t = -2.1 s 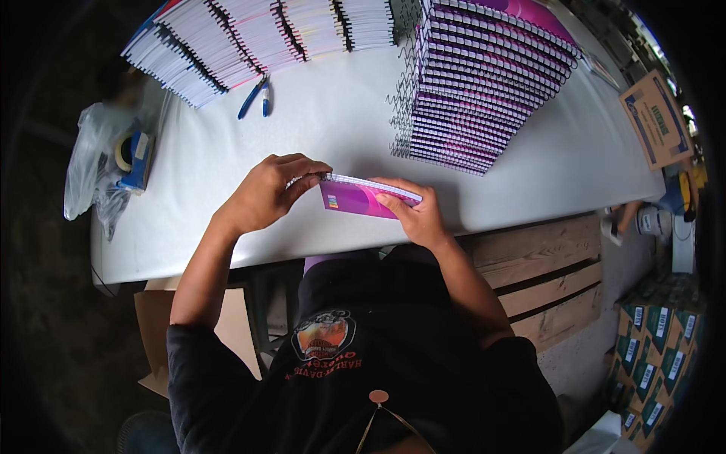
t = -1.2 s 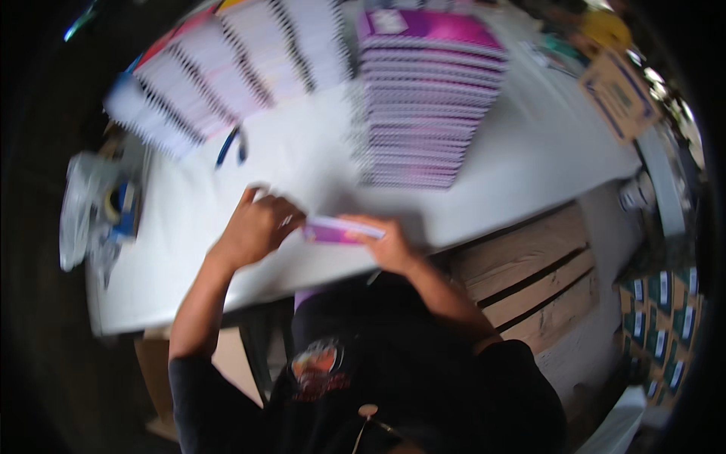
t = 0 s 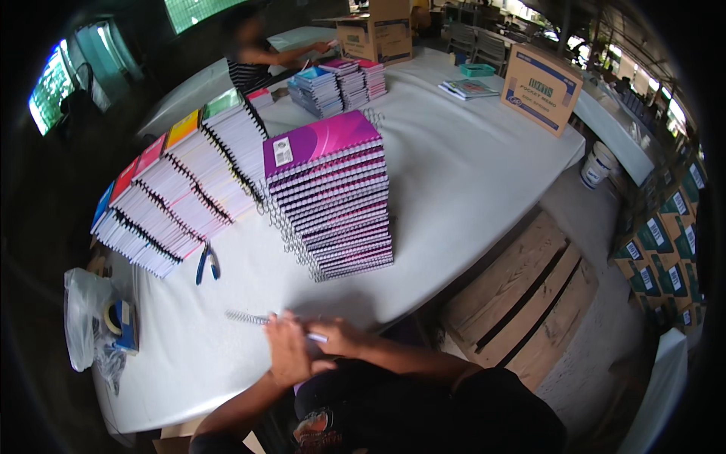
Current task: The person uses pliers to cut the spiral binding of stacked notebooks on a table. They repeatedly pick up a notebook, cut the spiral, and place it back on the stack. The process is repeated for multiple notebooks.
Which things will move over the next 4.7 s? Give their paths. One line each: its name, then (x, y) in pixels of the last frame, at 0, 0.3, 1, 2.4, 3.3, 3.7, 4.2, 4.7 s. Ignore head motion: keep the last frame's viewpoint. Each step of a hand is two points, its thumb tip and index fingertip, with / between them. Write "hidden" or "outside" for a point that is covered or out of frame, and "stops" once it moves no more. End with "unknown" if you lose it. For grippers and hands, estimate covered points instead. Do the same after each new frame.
purple spiral notebook: (309, 335) (317, 318) (294, 313) (172, 95) (332, 134) (336, 131) (339, 139) (359, 159)
tall stack of purple spiral notebooks: (335, 204) (335, 204) (335, 204) (335, 204) (335, 204) (343, 205) (343, 215) (354, 228)
left hand: (330, 368)/(292, 320) (343, 357)/(296, 298) (340, 354)/(314, 314) (183, 161)/(160, 131) (256, 231)/(271, 226) (345, 293)/(321, 255) (340, 301)/(327, 265) (311, 306)/(316, 268)
right hand: (306, 337)/(292, 320) (310, 321)/(301, 303) (309, 323)/(303, 284) (377, 122)/(416, 83) (434, 197)/(417, 192) (403, 242)/(393, 234) (399, 267)/(393, 248) (410, 300)/(399, 274)

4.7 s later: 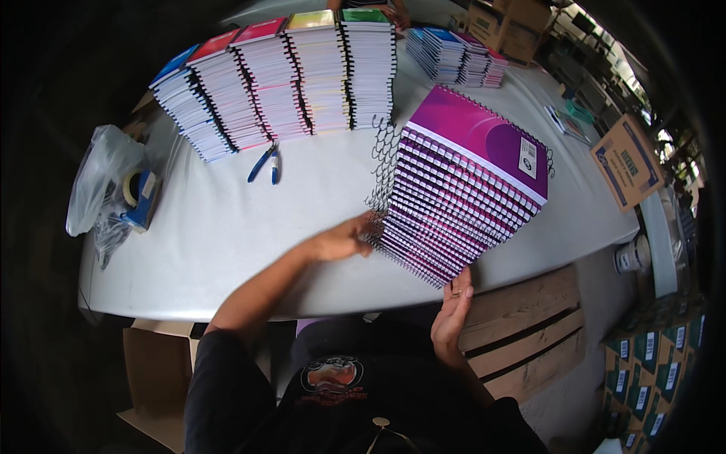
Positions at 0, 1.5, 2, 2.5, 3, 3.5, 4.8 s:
blue-handled cutting pliers: (268, 162) (379, 282) stops
left hand: (368, 253)/(386, 217) (373, 261)/(399, 278) stops
right hand: (470, 288)/(464, 260) (380, 238)/(381, 230) (381, 235)/(378, 231) stops

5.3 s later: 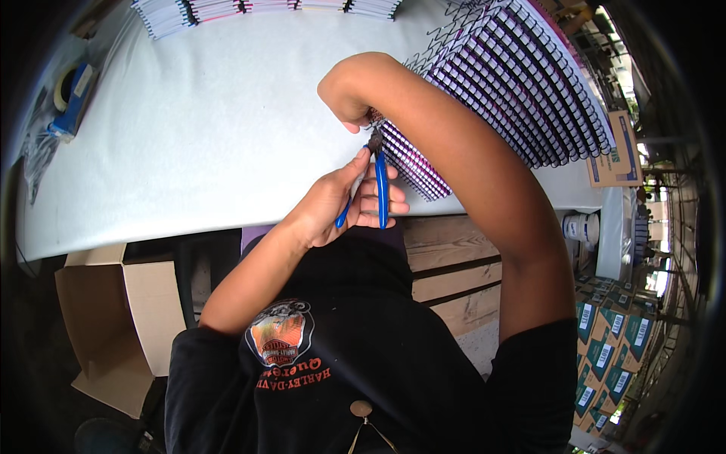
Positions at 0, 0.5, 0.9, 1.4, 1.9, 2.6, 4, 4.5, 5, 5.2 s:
blue-handled cutting pliers: (370, 179) (375, 176) (371, 180) (375, 173) (373, 169) (386, 165) (388, 150) (377, 151) (365, 128) (354, 186)
bunch of black spiral coil offcuts: hidden hidden hidden hidden hidden (390, 84) hidden hidden hidden (378, 142)
left hand: (357, 150)/(396, 176) (362, 144)/(403, 174) (362, 147)/(398, 179) (361, 138)/(402, 169) (359, 135)/(403, 168) (371, 129)/(416, 158) (371, 108)/(420, 148) (360, 109)/(406, 146) (381, 136)/(352, 128) (359, 142)/(379, 145)
right hand: (372, 117)/(360, 127) (369, 115)/(366, 117) (381, 108)/(369, 109) (376, 107)/(368, 106) (380, 99)/(368, 102) (386, 89)/(391, 88) (396, 80)/(378, 75) (367, 69)/(352, 65) (310, 63)/(289, 56) (387, 222)/(367, 202)

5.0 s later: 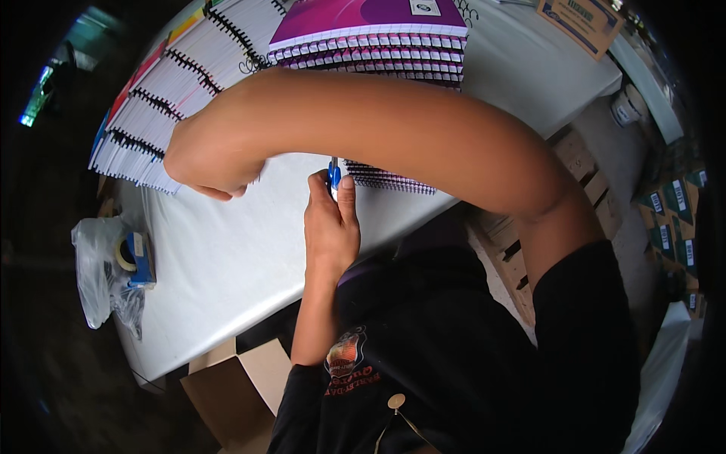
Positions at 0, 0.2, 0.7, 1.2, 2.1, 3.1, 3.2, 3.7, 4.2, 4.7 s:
blue-handled cutting pliers: (335, 179) (351, 225) (342, 184) (348, 204) (350, 202) (353, 199) (347, 204) (352, 209) (355, 211) (358, 213)
bunch of black spiral coil offcuts: hidden (302, 207) (407, 274) (402, 285) (414, 289) (409, 270) (408, 268) (405, 268) (406, 272) (401, 279)
left hand: (344, 179)/(331, 183) (330, 195)/(355, 182) (348, 184)/(358, 186) (318, 187)/(372, 183) (324, 188)/(373, 181) (336, 189)/(366, 186) (322, 188)/(372, 184) (322, 194)/(375, 190) (334, 195)/(378, 196) (338, 198)/(375, 199)
right hand: (249, 182)/(239, 184) (341, 252)/(319, 247) (423, 278)/(411, 276) (396, 282)/(419, 293) (394, 283)/(390, 294) (392, 258)/(389, 273) (392, 254)/(389, 267) (392, 258)/(383, 267) (388, 253)/(386, 275) (382, 261)/(381, 279)

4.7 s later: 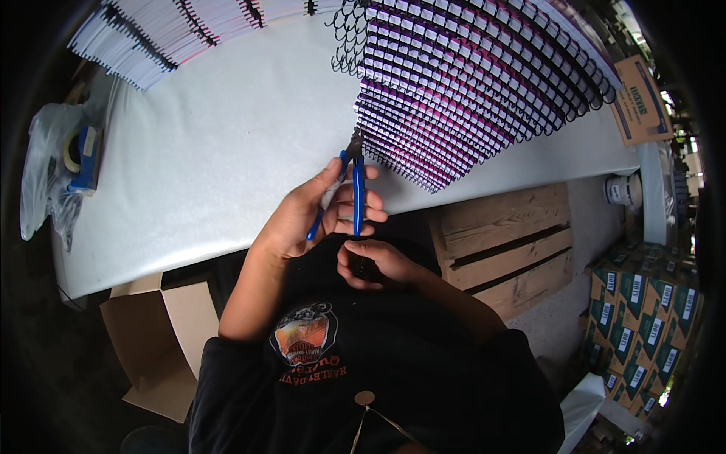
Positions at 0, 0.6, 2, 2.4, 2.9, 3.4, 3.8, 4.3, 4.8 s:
blue-handled cutting pliers: (346, 182) (344, 166) (337, 193) (347, 190) (349, 169) (338, 184) (331, 183) (331, 184) (340, 185)
bunch of black spiral coil offcuts: (363, 267) (373, 261) (372, 262) (373, 260) (374, 259) (372, 256) (372, 254) (376, 252) (377, 250)
left hand: (332, 156)/(369, 172) (348, 167)/(344, 171) (319, 162)/(369, 180) (325, 163)/(379, 180) (343, 168)/(358, 188) (320, 158)/(369, 176) (317, 151)/(362, 173) (324, 154)/(365, 177) (320, 157)/(372, 174)
right hand: (349, 241)/(341, 259) (359, 238)/(361, 265) (358, 240)/(356, 262) (362, 235)/(355, 261) (361, 235)/(357, 259) (360, 232)/(356, 256) (358, 232)/(356, 254) (361, 227)/(362, 250) (361, 228)/(361, 248)

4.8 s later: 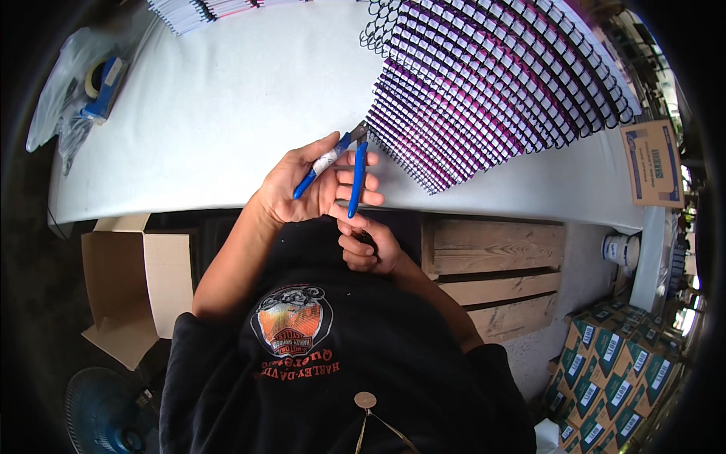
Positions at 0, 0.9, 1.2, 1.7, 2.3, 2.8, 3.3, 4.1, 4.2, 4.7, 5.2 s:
blue-handled cutting pliers: (343, 165) (343, 167) (344, 167) (354, 170) (353, 170) (358, 168) (366, 171) (368, 168) (361, 169) (337, 160) (359, 174)
bunch of black spiral coil offcuts: (364, 239) (366, 240) (366, 239) (366, 239) (365, 238) (366, 238) (372, 245) (369, 241) (368, 241) (396, 239) (450, 210)
left hand: (330, 132)/(376, 161) (331, 137)/(375, 162) (332, 135)/(373, 165) (341, 137)/(375, 167) (338, 140)/(382, 158) (339, 138)/(389, 155) (348, 145)/(395, 150) (350, 143)/(396, 149) (347, 140)/(392, 150) (322, 131)/(371, 147) (344, 144)/(394, 164)
right hand: (354, 213)/(348, 234) (358, 210)/(361, 234) (360, 211)/(356, 232) (361, 212)/(356, 233) (361, 215)/(353, 234) (362, 211)/(357, 235) (378, 206)/(376, 247) (376, 208)/(369, 241) (372, 210)/(365, 240) (396, 208)/(372, 219) (460, 183)/(404, 166)

